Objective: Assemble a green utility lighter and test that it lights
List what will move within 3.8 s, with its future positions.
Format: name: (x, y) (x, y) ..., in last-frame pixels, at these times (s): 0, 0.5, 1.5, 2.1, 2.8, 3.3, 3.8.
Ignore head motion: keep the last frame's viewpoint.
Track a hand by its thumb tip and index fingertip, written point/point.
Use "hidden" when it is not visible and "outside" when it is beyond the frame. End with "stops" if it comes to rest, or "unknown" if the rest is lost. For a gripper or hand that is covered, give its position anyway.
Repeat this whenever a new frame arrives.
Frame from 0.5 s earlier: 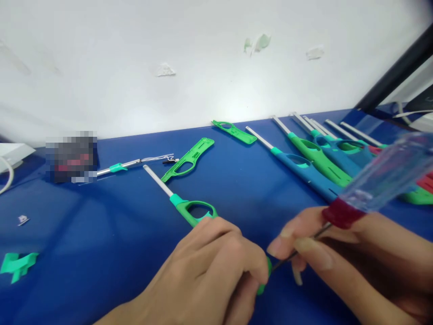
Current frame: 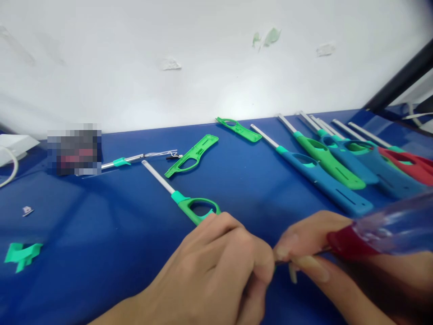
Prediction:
green utility lighter: (206, 213) (205, 214) (198, 217) (198, 218) (199, 215) (191, 212) (197, 213)
screwdriver with clear and red handle: (352, 223) (341, 237) hidden (315, 239) (320, 253) (317, 239) (327, 241)
left hand: (242, 260)/(253, 285) (240, 260)/(260, 286) (246, 247)/(254, 276) (243, 242)/(268, 259) (271, 239)/(275, 235) (351, 230)/(315, 241) (303, 241)/(311, 268)

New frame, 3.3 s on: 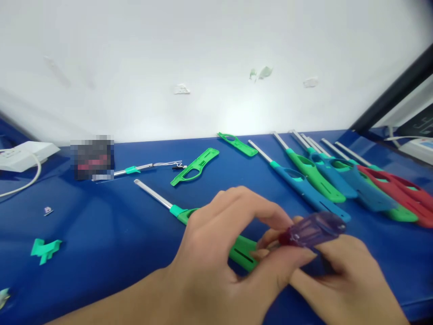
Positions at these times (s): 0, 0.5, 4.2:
green utility lighter: (194, 218) (203, 220) (206, 228)
screwdriver with clear and red handle: (292, 237) (291, 233) (279, 189)
left hand: (313, 228)/(287, 236) (283, 239)/(285, 257) (269, 255)/(277, 249)
right hand: (266, 233)/(281, 262) (337, 228)/(281, 219) (278, 193)/(274, 191)

